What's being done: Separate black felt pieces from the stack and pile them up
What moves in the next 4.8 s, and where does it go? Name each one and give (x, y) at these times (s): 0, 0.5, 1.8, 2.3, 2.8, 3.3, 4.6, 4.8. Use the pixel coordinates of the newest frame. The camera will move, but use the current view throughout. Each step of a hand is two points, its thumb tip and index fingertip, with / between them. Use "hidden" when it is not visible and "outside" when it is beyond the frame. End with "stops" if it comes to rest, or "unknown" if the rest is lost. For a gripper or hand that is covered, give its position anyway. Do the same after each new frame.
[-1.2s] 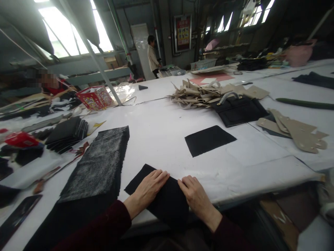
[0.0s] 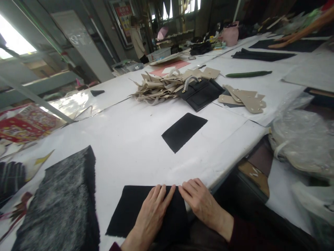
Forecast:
black felt piece: (151, 213) (151, 215) (169, 181) (184, 131) (181, 128) (172, 135) stops
black felt piece: outside outside outside outside outside outside (117, 227) (127, 213)
left hand: (161, 202)/(174, 186) (156, 205)/(170, 188) (156, 174)/(158, 175) (167, 128)/(167, 131) (164, 134)/(162, 129) outside unknown
right hand: (185, 195)/(178, 189) (181, 200)/(172, 186) (186, 173)/(183, 172) (189, 115)/(187, 112) unknown

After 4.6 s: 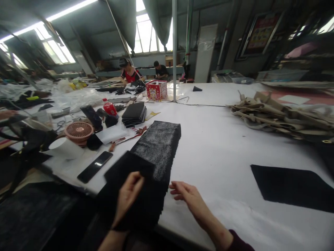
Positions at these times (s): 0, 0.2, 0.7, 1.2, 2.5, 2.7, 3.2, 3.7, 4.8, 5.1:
black felt piece: (194, 202) (207, 202) (219, 213) (216, 207) (214, 201) (214, 201) (218, 211) (222, 220) (225, 223) (226, 223)
right hand: (177, 184)/(170, 186) (213, 179)/(207, 190) (218, 182)/(215, 182) (218, 187)/(211, 178) (217, 186)/(211, 178) (217, 186)/(211, 178) (216, 185)/(210, 178) (226, 198)/(219, 188) (248, 225)/(237, 210) (255, 232)/(243, 216)

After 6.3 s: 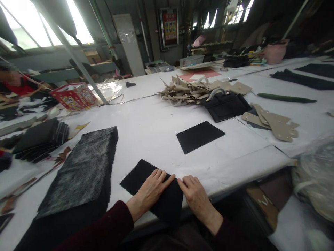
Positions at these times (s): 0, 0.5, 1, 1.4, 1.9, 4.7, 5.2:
black felt piece: (159, 191) (157, 191) (156, 191) (156, 189) (157, 192) (197, 136) (197, 136)
black felt piece: (60, 230) (60, 230) (60, 230) (60, 230) (60, 230) (56, 247) (47, 249)
left hand: (162, 184)/(176, 175) (163, 185)/(180, 177) (160, 187)/(176, 178) (160, 186)/(170, 174) (155, 172)/(158, 169) (64, 228)/(77, 219) unknown
right hand: (183, 187)/(177, 180) (195, 190)/(187, 183) (189, 191)/(184, 185) (176, 180)/(171, 171) (182, 186)/(178, 177) (64, 240)/(50, 249) (88, 215)/(80, 220)

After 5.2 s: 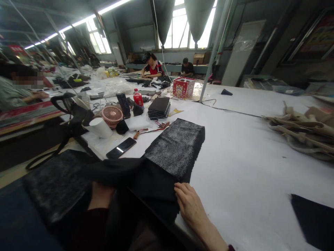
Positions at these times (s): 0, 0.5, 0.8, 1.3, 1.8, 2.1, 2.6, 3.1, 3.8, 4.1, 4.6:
black felt piece: (154, 192) (161, 193) (244, 236) (238, 234) (232, 220) (230, 212) (228, 207) (227, 206) (231, 213) (233, 226) (238, 237)
right hand: (179, 193)/(172, 191) (208, 189)/(194, 190) (249, 211)/(242, 217) (229, 195)/(223, 190) (229, 198)/(222, 188) (228, 198)/(222, 187) (228, 199)/(222, 186) (228, 198)/(222, 186) (227, 198)/(220, 187) (226, 196)/(220, 187) (238, 212)/(229, 200)

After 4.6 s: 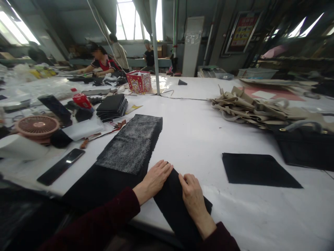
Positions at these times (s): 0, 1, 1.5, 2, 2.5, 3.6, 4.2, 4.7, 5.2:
black felt piece: (176, 204) (181, 206) (183, 208) (184, 209) (187, 209) (185, 206) (186, 208) (186, 205) (210, 197)
left hand: (166, 175)/(175, 167) (172, 181)/(185, 176) (175, 185)/(190, 182) (178, 189)/(195, 188) (181, 193)/(205, 196) (181, 194)/(205, 197) (180, 195)/(198, 191) (175, 174)/(179, 172) (198, 183)/(200, 181)
right hand: (184, 182)/(178, 175) (198, 198)/(192, 189) (205, 207)/(200, 196) (208, 211)/(205, 201) (211, 213)/(208, 201) (230, 221)/(220, 207) (200, 209)/(202, 193) (207, 206)/(205, 198) (229, 214)/(222, 200)

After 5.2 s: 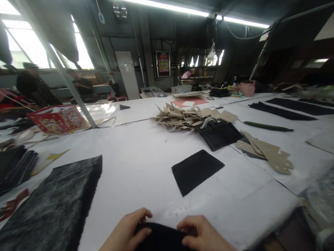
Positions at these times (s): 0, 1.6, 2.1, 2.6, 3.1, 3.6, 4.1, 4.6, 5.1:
black felt piece: (163, 238) (196, 169) stops
left hand: (147, 229)/(151, 223) outside unknown
right hand: (187, 239)/(178, 227) outside outside outside (132, 234)/(134, 231) (130, 237)/(122, 235) (131, 238)/(120, 229) stops

